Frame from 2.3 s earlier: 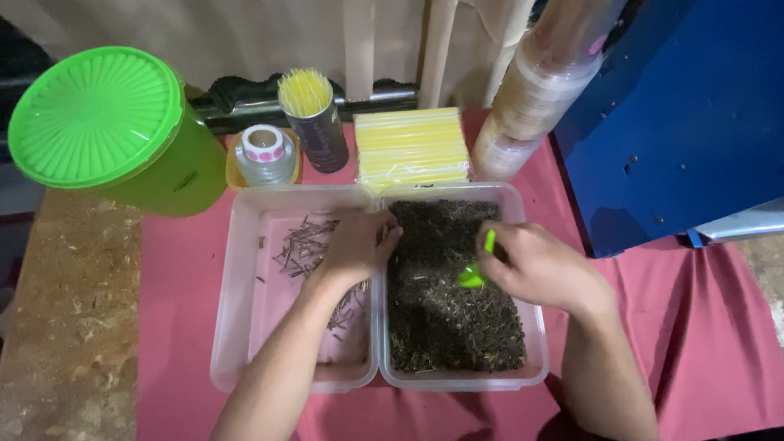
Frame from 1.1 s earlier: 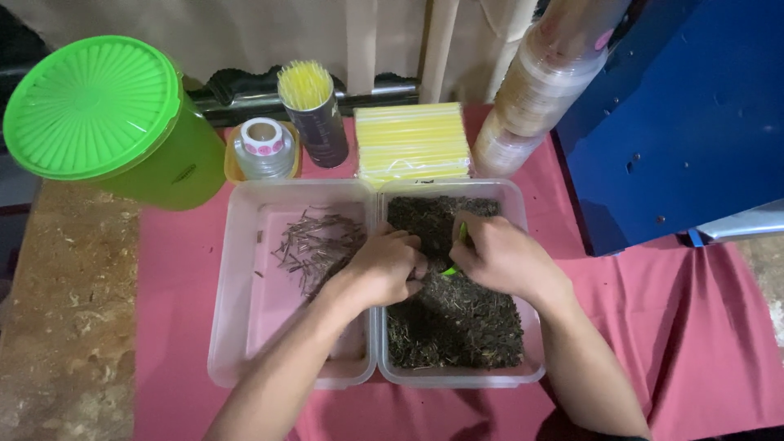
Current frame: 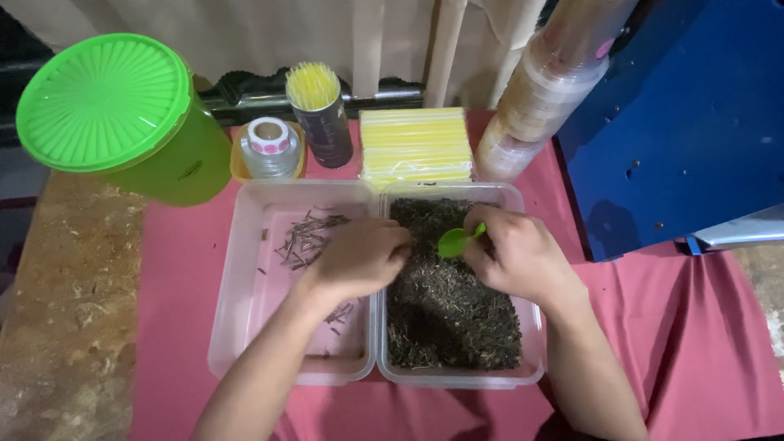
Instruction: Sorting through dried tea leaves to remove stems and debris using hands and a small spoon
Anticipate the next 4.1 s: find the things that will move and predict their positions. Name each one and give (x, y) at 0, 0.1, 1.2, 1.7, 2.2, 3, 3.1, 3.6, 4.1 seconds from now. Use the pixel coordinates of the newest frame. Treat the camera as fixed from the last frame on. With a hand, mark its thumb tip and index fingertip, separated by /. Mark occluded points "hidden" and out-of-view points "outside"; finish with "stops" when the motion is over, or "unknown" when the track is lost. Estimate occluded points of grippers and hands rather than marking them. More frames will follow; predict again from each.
small green plastic spoon: (458, 240) (457, 241) (485, 285) (453, 250) (482, 237) (465, 236) (462, 234) (449, 246) (468, 227)
left hand: (409, 250)/(401, 266) (396, 239)/(389, 259) (393, 240)/(400, 239) (394, 240)/(401, 242) (395, 238)/(401, 243) (393, 246)/(401, 246) (392, 244)/(402, 244) (395, 242)/(403, 241) (399, 242)/(404, 238)
right hand: (470, 246)/(470, 234) (468, 246)/(470, 235) (486, 269)/(484, 269) (454, 242)/(463, 239) (489, 236)/(495, 224) (464, 234)/(463, 230) (469, 231)/(466, 225) (444, 253)/(435, 245) (454, 233)/(454, 229)

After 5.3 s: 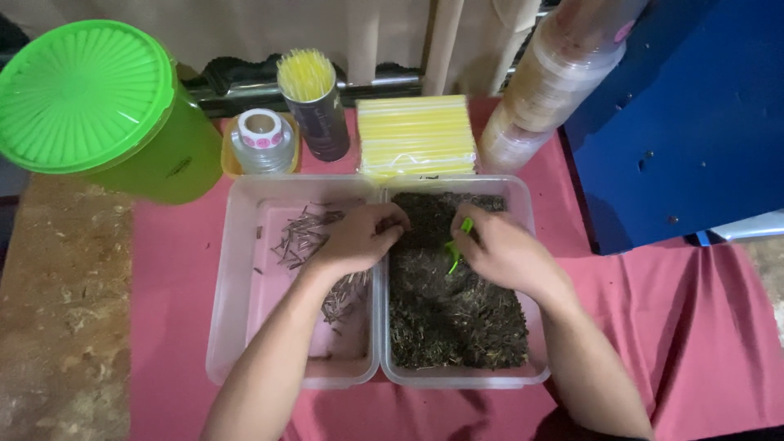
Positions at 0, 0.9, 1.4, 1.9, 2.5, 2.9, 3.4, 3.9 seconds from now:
small green plastic spoon: (457, 247) (477, 253) (464, 259) (456, 253) (446, 245) (442, 245) (440, 245) (476, 228)
left hand: (398, 223)/(408, 223) (398, 219)/(409, 219) (399, 232)/(407, 226) (413, 249)/(416, 237) (420, 244)/(414, 247) (415, 256)/(409, 256) (414, 265)/(406, 259) (388, 240)/(383, 248)
right hand: (458, 234)/(453, 227) (480, 237)/(488, 226) (472, 239)/(474, 237) (463, 234)/(467, 233) (464, 230)/(461, 222) (459, 232)/(459, 225) (459, 229)/(456, 221) (484, 224)/(483, 219)

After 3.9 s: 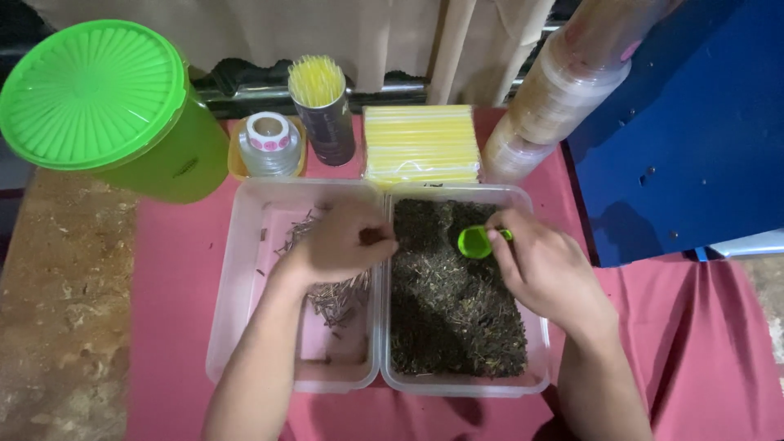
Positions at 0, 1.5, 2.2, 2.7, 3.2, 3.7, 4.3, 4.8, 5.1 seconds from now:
small green plastic spoon: (480, 240) (481, 225) (466, 233) (449, 247) (454, 245) (473, 222) (462, 233) (463, 241) (464, 240)
left hand: (393, 248)/(387, 256) (413, 255)/(407, 257) (411, 255)/(410, 256) (419, 250)/(415, 253) (415, 252)/(412, 255) (403, 234)/(401, 245) (349, 261)/(344, 269) (415, 244)/(417, 245) (421, 244)/(420, 244)
right hand: (488, 236)/(487, 232) (496, 222)/(495, 218) (480, 222)/(477, 215) (465, 241)/(460, 234) (472, 242)/(465, 231) (485, 228)/(478, 221) (475, 230)/(466, 227) (475, 238)/(466, 239) (486, 225)/(471, 227)

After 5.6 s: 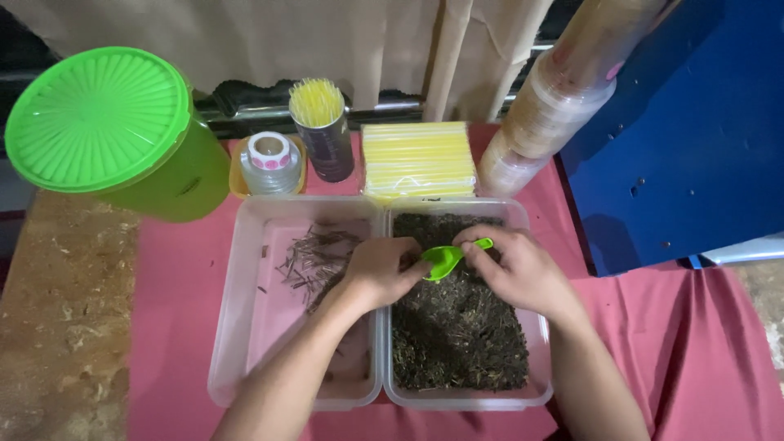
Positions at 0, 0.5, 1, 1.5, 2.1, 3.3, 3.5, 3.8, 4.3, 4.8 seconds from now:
small green plastic spoon: (450, 257) (453, 255) (474, 239) (459, 251) (462, 260) (455, 251) (478, 255) (482, 293) (466, 286) (466, 323)
left hand: (431, 258)/(421, 261) (424, 259)/(420, 258) (410, 258)/(413, 261) (378, 279)/(371, 273) (401, 246)/(395, 255) stops
right hand: (466, 251)/(454, 249) (470, 247)/(459, 245) (484, 239)/(478, 236) (471, 244)/(460, 243) (471, 254)/(465, 255) (467, 256)/(456, 248) (483, 252)/(486, 247) (482, 266)/(485, 269) (478, 275)/(474, 284) (451, 298)/(453, 310)

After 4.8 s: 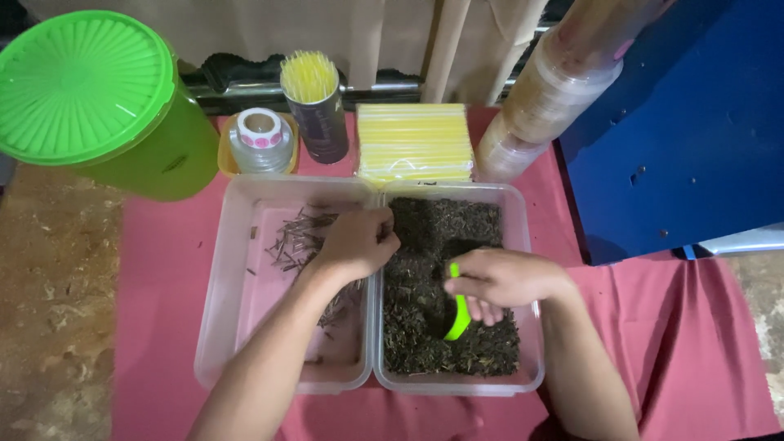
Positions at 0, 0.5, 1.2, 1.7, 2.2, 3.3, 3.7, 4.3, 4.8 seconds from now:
small green plastic spoon: (459, 310) (447, 267) (483, 276) (467, 250) (469, 250) (452, 323) (445, 280) (483, 286) (453, 264)
right hand: (445, 285)/(446, 298) (450, 244)/(450, 260) (475, 261)/(480, 265) (471, 240)/(476, 240) (462, 252)/(465, 255) (443, 303)/(444, 306) (442, 255)/(442, 264) (484, 266)/(478, 254) (457, 246)/(464, 256)

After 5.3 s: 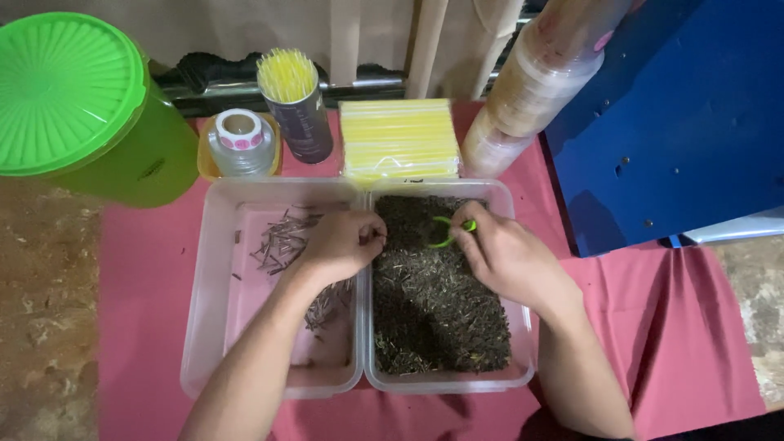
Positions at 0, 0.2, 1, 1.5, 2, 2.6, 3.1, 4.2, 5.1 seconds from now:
small green plastic spoon: (451, 230) (452, 223) (438, 240) (475, 257) (458, 231) (450, 245) (452, 242) (456, 242) (449, 264)
left hand: (382, 242)/(381, 232) (378, 244)/(381, 236) (377, 236)/(382, 234) (374, 237)/(382, 232) (375, 229)/(381, 227) (386, 288)/(385, 279) (392, 284)/(388, 280) (411, 246)/(414, 243) (379, 303)/(380, 296)
right hand: (458, 235)/(457, 231) (463, 231)/(453, 223) (454, 242)/(448, 243) (482, 236)/(487, 237) (471, 227)/(476, 225) (467, 244)/(465, 240) (467, 242)/(461, 237) (475, 242)/(468, 240) (460, 254)/(455, 248)

